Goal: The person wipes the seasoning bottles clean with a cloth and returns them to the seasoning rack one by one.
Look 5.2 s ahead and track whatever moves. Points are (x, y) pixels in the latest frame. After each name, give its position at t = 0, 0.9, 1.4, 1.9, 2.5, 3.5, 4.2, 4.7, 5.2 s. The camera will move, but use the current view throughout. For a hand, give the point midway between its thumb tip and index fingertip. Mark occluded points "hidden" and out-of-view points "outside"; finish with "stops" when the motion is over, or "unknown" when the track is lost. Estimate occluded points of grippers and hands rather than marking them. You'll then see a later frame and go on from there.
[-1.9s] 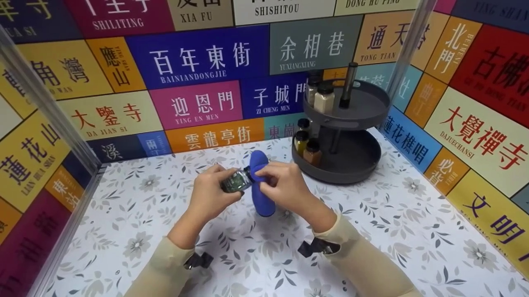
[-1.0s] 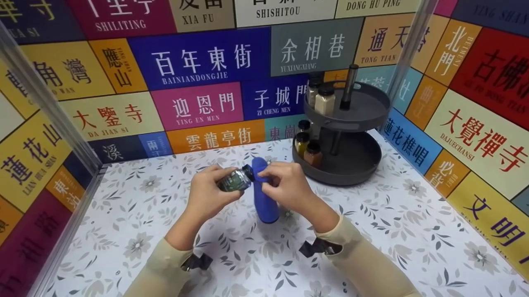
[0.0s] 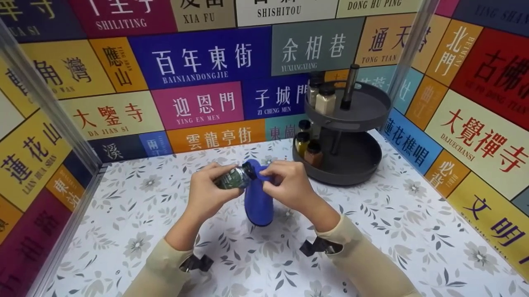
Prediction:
glass bottle of green herbs with black cap: (236, 177) (243, 186) (237, 178) (243, 187) (246, 180) (245, 178) (234, 170) (241, 174) (244, 178)
blue cloth: (258, 196) (263, 202) (267, 197) (273, 203) (258, 189) (257, 205) (248, 196) (257, 204) (259, 187)
left hand: (245, 173) (252, 184) (249, 175) (256, 184) (254, 175) (252, 170) (240, 163) (247, 166) (253, 172)
right hand: (268, 174) (270, 170) (270, 174) (271, 171) (269, 161) (263, 169) (255, 175) (259, 173) (263, 168)

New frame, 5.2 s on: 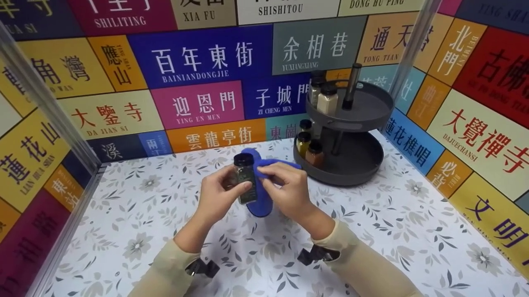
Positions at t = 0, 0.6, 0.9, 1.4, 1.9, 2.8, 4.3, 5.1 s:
glass bottle of green herbs with black cap: (246, 179) (230, 167) (241, 176) (248, 180) (231, 168) (245, 177) (254, 183) (226, 166)
blue cloth: (260, 188) (250, 205) (254, 207) (262, 197) (249, 210) (259, 197) (268, 195) (249, 212)
left hand: (254, 172) (237, 158) (249, 167) (256, 173) (238, 158) (252, 172) (262, 178) (234, 157)
right hand: (265, 169) (256, 181) (261, 174) (266, 166) (255, 180) (264, 170) (271, 164) (255, 184)

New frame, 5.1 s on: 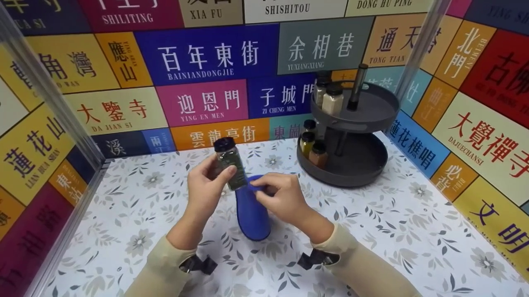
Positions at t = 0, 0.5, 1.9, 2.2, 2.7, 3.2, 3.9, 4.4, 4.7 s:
glass bottle of green herbs with black cap: (231, 164) (249, 176) (252, 181) (250, 181) (252, 177) (251, 178) (252, 177) (239, 170) (255, 180)
blue cloth: (252, 210) (261, 210) (272, 194) (265, 201) (263, 212) (266, 190) (263, 196) (256, 206) (270, 191)
left hand: (238, 156) (255, 168) (260, 175) (258, 173) (258, 171) (260, 172) (258, 169) (247, 161) (262, 173)
right hand: (259, 183) (267, 174) (272, 167) (270, 169) (268, 172) (269, 169) (270, 167) (264, 178) (271, 164)

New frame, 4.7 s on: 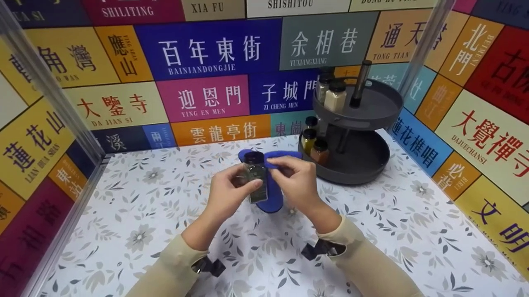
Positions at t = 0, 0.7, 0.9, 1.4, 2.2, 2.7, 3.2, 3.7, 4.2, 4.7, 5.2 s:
glass bottle of green herbs with black cap: (256, 177) (252, 174) (241, 165) (242, 175) (245, 189) (251, 191) (256, 181) (254, 178) (248, 175) (232, 164) (256, 181)
blue cloth: (271, 188) (269, 188) (258, 207) (273, 185) (291, 170) (289, 171) (275, 189) (274, 192) (265, 194) (237, 227) (276, 197)
left hand: (263, 170) (258, 167) (248, 158) (250, 170) (251, 183) (258, 186) (262, 174) (261, 173) (254, 169) (237, 158) (263, 175)
right hand: (272, 161) (269, 165) (265, 173) (288, 152) (311, 135) (308, 137) (277, 158) (274, 165) (268, 170) (250, 193) (276, 160)

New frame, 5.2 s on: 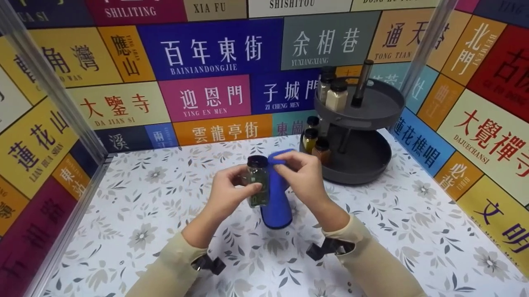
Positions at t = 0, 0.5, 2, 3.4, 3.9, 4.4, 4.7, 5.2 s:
glass bottle of green herbs with black cap: (258, 181) (244, 171) (253, 182) (246, 174) (243, 171) (255, 181) stops
blue cloth: (277, 196) (253, 205) (269, 194) (258, 207) (261, 202) (269, 193) stops
left hand: (264, 174) (252, 165) (260, 174) (253, 168) (251, 166) (260, 173) stops
right hand: (278, 159) (263, 173) (272, 164) (264, 171) (265, 171) (272, 163) stops

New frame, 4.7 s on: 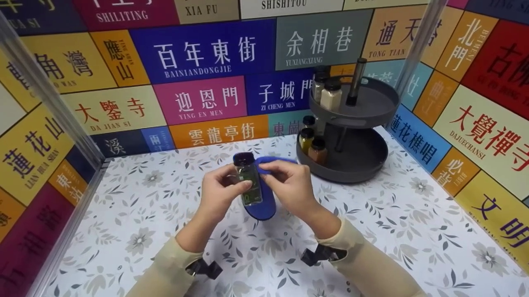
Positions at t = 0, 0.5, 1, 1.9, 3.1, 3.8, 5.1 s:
glass bottle of green herbs with black cap: (248, 179) (248, 181) (248, 180) (250, 180) (239, 187) (237, 188) (237, 176)
blue cloth: (264, 193) (266, 191) (263, 195) (270, 189) (288, 185) (283, 188) (276, 188)
left hand: (254, 172) (255, 175) (254, 173) (256, 174) (244, 180) (243, 178) (244, 172)
right hand: (264, 167) (265, 166) (265, 166) (267, 164) (295, 148) (291, 151) (284, 152)

